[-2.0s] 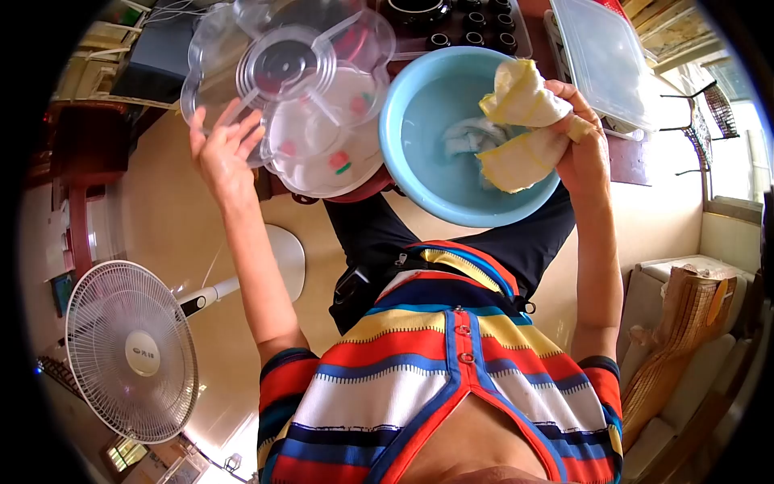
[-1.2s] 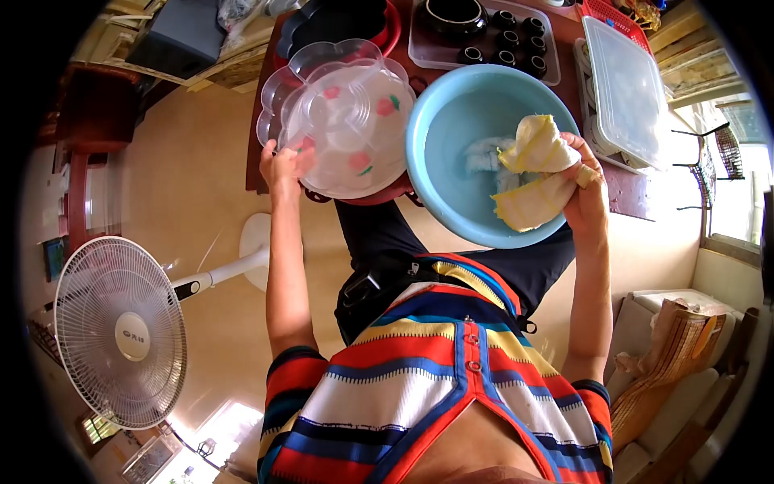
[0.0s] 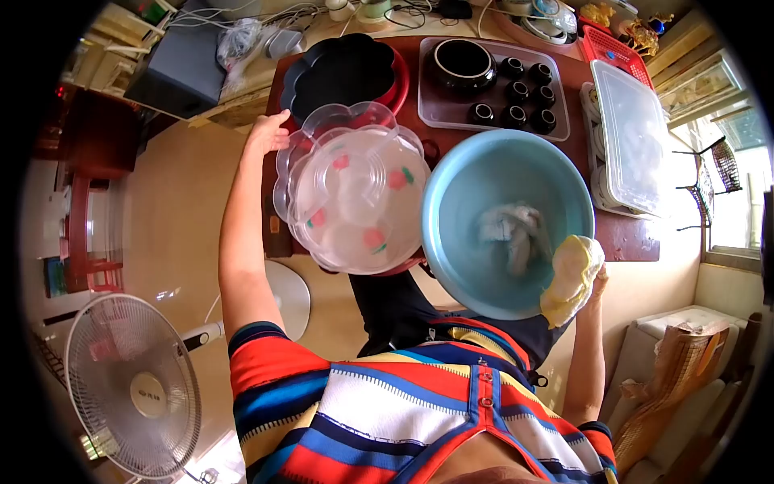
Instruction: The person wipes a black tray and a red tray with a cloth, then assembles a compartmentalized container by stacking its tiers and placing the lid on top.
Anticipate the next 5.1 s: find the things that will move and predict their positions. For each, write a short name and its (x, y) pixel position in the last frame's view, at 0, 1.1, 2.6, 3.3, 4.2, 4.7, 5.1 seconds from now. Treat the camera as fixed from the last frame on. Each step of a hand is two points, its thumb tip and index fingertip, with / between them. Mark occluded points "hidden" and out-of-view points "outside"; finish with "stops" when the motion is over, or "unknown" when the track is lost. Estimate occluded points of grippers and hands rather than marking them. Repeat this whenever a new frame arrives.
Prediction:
white cloth with yellow edging: (571, 278) (563, 274) (475, 201) (475, 206) (509, 190) (495, 266) (480, 259)
black scalloped tray: (339, 75) (314, 30) (537, 236) (542, 250) (534, 250) (522, 240) (537, 256)
left hand: (290, 106)/(282, 120) (261, 57)/(254, 60) (466, 222)/(443, 176) (471, 235)/(438, 181) (474, 244)/(432, 185) (448, 213)/(427, 171) (474, 224)/(447, 174)
right hand: (602, 264)/(578, 244) (594, 261)/(572, 238) (462, 266)/(461, 237) (448, 270)/(447, 239) (505, 223)/(514, 195) (467, 305)/(456, 299) (471, 273)/(460, 264)

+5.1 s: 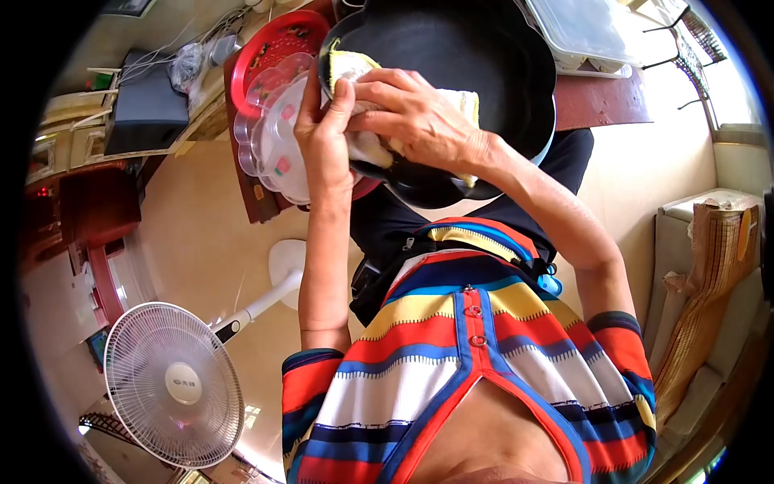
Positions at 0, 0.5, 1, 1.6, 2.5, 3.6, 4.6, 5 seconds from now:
white cloth with yellow edging: (381, 115) (431, 82) (401, 96) (423, 46) (479, 43) (486, 65) (440, 5) (455, 17)
black scalloped tray: (440, 92) (382, 84) (401, 73) (443, 120) (413, 92) (401, 83) (439, 102) (431, 100)
left hand: (345, 81)/(324, 63) (323, 80)/(278, 60) (342, 76)/(296, 54) (371, 105)/(347, 45) (341, 107)/(308, 51) (334, 118)/(301, 55) (368, 57)/(393, 14) (352, 81)/(377, 25)
right hand: (381, 132)/(360, 125) (428, 106)/(442, 60) (417, 103)/(399, 83) (408, 27)/(393, 8) (476, 15)/outside (487, 42)/(492, 32) (460, 12)/outside (454, 12)/outside

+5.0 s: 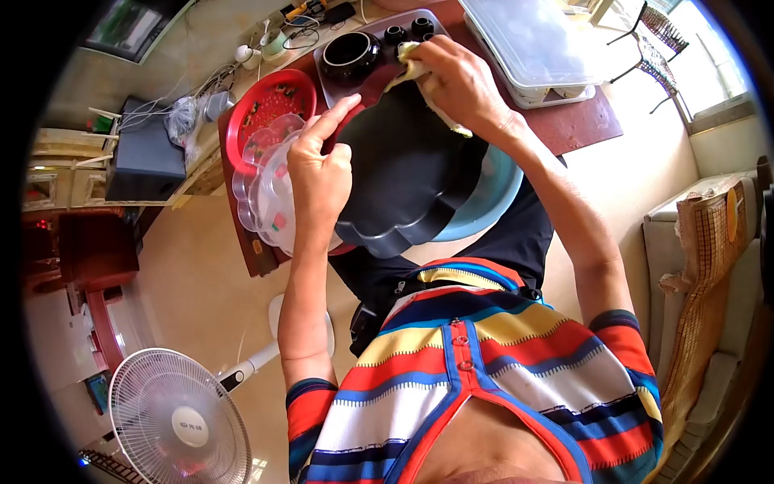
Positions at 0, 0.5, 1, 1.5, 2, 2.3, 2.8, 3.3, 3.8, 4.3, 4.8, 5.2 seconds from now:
white cloth with yellow edging: (421, 80) (426, 82) (431, 76) (454, 132) (451, 106) (429, 137) (443, 115) (425, 137) (421, 88) (431, 97) (450, 132) (444, 112)
black scalloped tray: (405, 160) (403, 162) (406, 163) (391, 160) (381, 152) (357, 139) (361, 132) (362, 115) (388, 171) (378, 167) (376, 165) (378, 160)
left hand: (337, 149)/(355, 97) (338, 162)/(353, 110) (343, 161)/(362, 107) (325, 178)/(334, 123) (306, 187)/(299, 126) (286, 190)/(269, 130) (284, 184)/(276, 119) (309, 169)/(271, 128) (337, 157)/(289, 93) (310, 165)/(321, 118) (313, 170)/(320, 125) (311, 179)/(317, 130)
right hand: (420, 75)/(412, 56) (425, 86)/(419, 63) (436, 79)/(429, 59) (452, 109)/(458, 100) (437, 85)/(447, 73) (432, 114)/(436, 112) (444, 80)/(441, 68) (423, 116)/(426, 110) (424, 88)/(417, 67) (428, 83)/(430, 68) (434, 104)/(445, 89) (424, 88)/(443, 83)

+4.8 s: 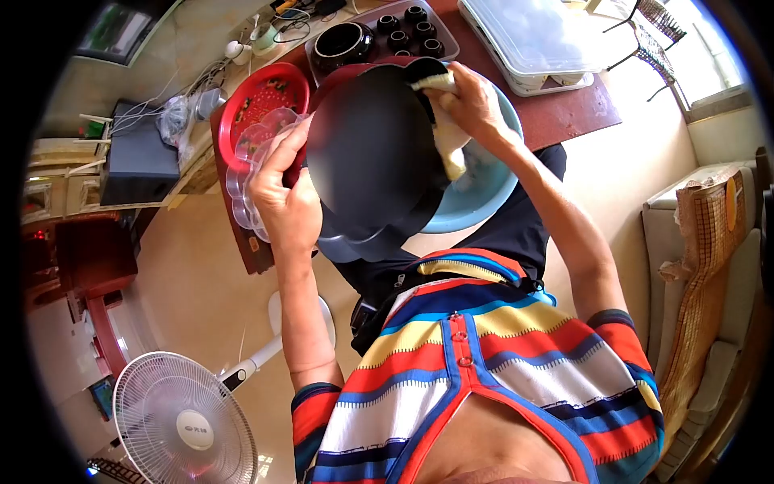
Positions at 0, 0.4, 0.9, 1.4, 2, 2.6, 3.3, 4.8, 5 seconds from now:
white cloth with yellow edging: (446, 121) (440, 101) (430, 144) (458, 106) (438, 89) (444, 125) (441, 140) (508, 109) (532, 102)
black scalloped tray: (371, 157) (373, 152) (365, 128) (377, 111) (381, 153) (356, 134) (359, 144) (314, 108) (306, 108)
left hand: (305, 165)/(311, 118) (303, 175)/(308, 124) (297, 175)/(285, 120) (286, 155)/(231, 111) (302, 171)/(295, 111) (279, 173)/(259, 113) (293, 174)/(281, 112) (235, 174)/(221, 147) (226, 173)/(232, 158)
right hand: (429, 93)/(440, 77) (419, 77)/(438, 71) (418, 136)/(412, 136) (462, 84)/(454, 71) (435, 72)/(440, 61) (427, 105)/(440, 91) (439, 104)/(428, 90) (505, 76)/(501, 73) (530, 83)/(530, 72)

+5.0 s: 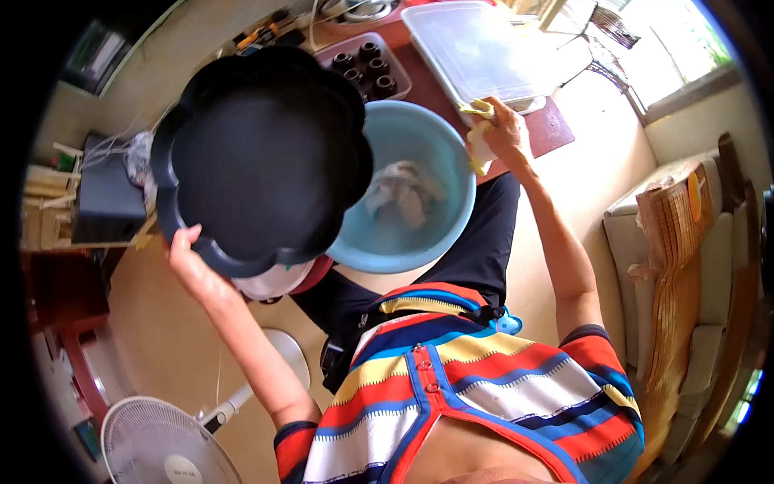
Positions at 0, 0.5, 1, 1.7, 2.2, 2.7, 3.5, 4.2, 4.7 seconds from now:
white cloth with yellow edging: (480, 136) (471, 123) hidden hidden hidden hidden hidden (438, 161) (404, 171)
black scalloped tray: (260, 161) (320, 169) (336, 161) (300, 90) (273, 78) (226, 106) (223, 143) hidden hidden
round red patterned tray: (211, 169) (211, 169) (211, 169) (211, 169) (157, 180) (109, 228) (132, 251) (142, 334) (144, 312)
left hand: (189, 228)/(194, 211) (249, 210)/(240, 184) (269, 185)/(257, 152) (184, 210)/(186, 216) (199, 202)/(201, 207) (153, 271)/(154, 263) (171, 328)/(169, 319) (159, 329)/(158, 306) (150, 323)/(149, 300)
right hand: (478, 117)/(478, 105) (474, 146)/(464, 129) (424, 149)/(438, 134) (382, 93)/(381, 91) (336, 77)/(333, 80) (261, 96)/(262, 99) (260, 138)/(261, 136) (457, 148)/(453, 134) (413, 162)/(417, 151)

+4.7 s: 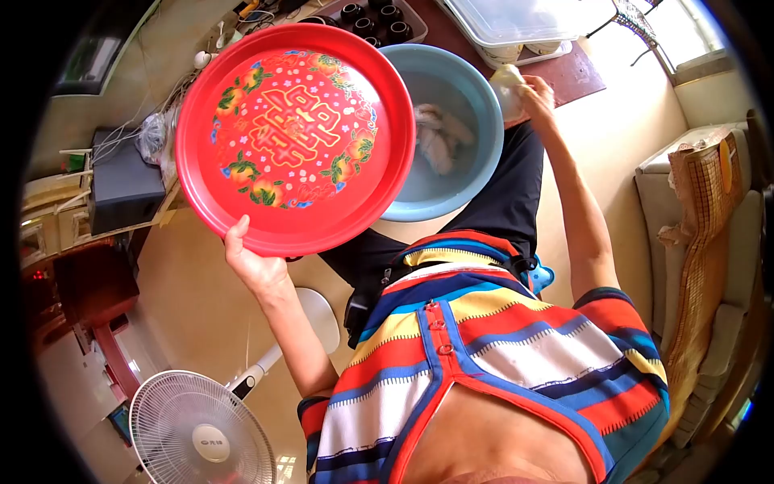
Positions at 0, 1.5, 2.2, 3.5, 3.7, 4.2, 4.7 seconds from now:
white cloth with yellow edging: (507, 93) (287, 161) (239, 180) (240, 183) (258, 133) (354, 109) (369, 126)
round red patterned tray: (295, 136) (224, 154) (281, 152) (290, 173) (281, 174) (227, 124) (233, 130)
left hand: (240, 215)/(237, 196) (187, 207)/(193, 187) (206, 202)/(226, 173) (246, 209)/(237, 159) (234, 210)/(222, 158) (186, 219)/(165, 200) (165, 199)/(159, 184)
right hand: (517, 85)/(516, 78) (313, 200)/(288, 186) (263, 221)/(230, 208) (241, 182)/(187, 183) (229, 116)/(191, 111) (351, 80)/(364, 66) (361, 105)/(367, 75)

